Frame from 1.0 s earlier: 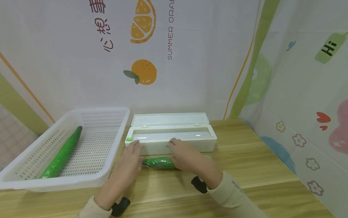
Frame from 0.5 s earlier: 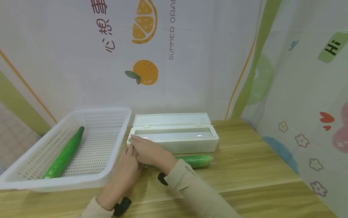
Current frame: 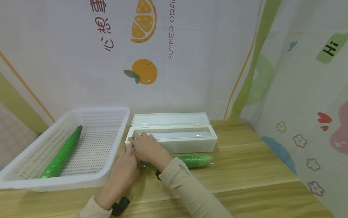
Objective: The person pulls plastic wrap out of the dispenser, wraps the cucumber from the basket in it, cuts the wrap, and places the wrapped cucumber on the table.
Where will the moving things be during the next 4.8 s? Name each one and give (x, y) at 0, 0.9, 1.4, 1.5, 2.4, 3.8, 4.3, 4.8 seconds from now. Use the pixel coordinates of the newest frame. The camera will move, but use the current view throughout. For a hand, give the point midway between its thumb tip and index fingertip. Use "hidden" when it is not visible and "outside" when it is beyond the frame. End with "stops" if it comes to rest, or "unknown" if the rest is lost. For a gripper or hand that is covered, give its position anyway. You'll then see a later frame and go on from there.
small green cutter slider: hidden hidden hidden hidden hidden (174, 137) (186, 137) (209, 135)
right hand: (129, 143) (132, 148) (137, 147) (140, 147) (144, 141) (169, 137) (181, 137) (201, 137)

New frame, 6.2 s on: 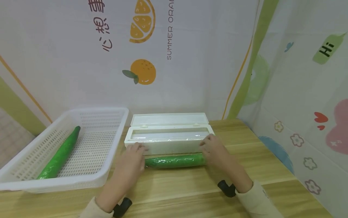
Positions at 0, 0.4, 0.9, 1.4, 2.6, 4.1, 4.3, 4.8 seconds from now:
plastic-wrapped green cucumber: (174, 162) (175, 162) (174, 171) (173, 176) (174, 166) (174, 164) (175, 165) (179, 149)
left hand: (142, 154) (152, 162) (153, 173) (150, 178) (150, 168) (148, 165) (149, 165) (151, 145)
right hand: (198, 148) (192, 160) (194, 171) (194, 179) (194, 164) (194, 161) (195, 161) (203, 146)

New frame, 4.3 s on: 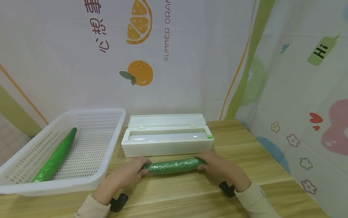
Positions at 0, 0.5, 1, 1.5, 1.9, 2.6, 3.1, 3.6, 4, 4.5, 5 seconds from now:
plastic-wrapped green cucumber: (172, 166) (176, 151) (180, 147) (174, 151) (174, 154) (174, 149) (178, 147) (183, 147) (197, 134) (222, 126) (232, 139)
left hand: (147, 166) (148, 146) (150, 147) (137, 145) (141, 153) (139, 147) (142, 144) (143, 142) (140, 150) (141, 152) (142, 153)
right hand: (192, 162) (200, 147) (205, 140) (193, 149) (195, 150) (196, 150) (200, 151) (204, 154) (214, 147) (229, 143) (237, 152)

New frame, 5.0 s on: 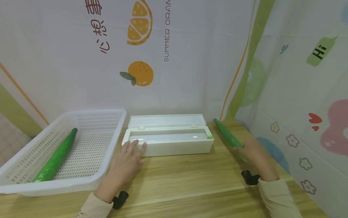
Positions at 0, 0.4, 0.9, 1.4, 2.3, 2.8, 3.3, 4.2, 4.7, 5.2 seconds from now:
plastic-wrapped green cucumber: (231, 139) (231, 144) stops
left hand: (142, 153) (143, 152) (142, 151) (141, 150) (133, 144) (131, 139) (135, 138) (134, 137) (133, 135) (135, 132)
right hand: (237, 152) (237, 156) (237, 157) (233, 149) (204, 141) (202, 136) (199, 136) (199, 135) (199, 131) (200, 128)

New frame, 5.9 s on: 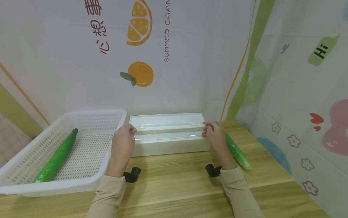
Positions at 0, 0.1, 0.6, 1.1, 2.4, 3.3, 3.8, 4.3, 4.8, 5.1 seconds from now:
clear plastic wrap sheet: (169, 131) (169, 131) (168, 131) (168, 129) (168, 124) (168, 122) stops
left hand: (132, 130) (132, 130) (130, 129) (128, 126) (122, 116) (118, 112) (116, 109) (114, 108) stops
right hand: (203, 125) (202, 126) (200, 125) (201, 122) (206, 115) (212, 110) (215, 108) (218, 106) (220, 105) (215, 107)

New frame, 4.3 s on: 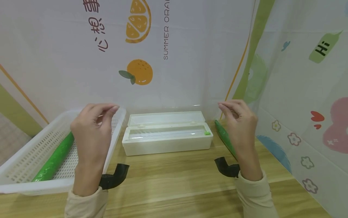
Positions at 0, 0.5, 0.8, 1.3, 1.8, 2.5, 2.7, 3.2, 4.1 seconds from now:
clear plastic wrap sheet: (168, 119) (168, 118) (167, 119) (161, 125) (164, 132) (167, 154) (168, 165) (168, 175) (167, 173)
left hand: (112, 106) (110, 106) (110, 106) (109, 112) (107, 128) (112, 169) (117, 190) (125, 213) (131, 215)
right hand: (218, 105) (219, 103) (214, 105) (193, 115) (209, 123) (224, 162) (221, 176) (210, 194) (206, 205)

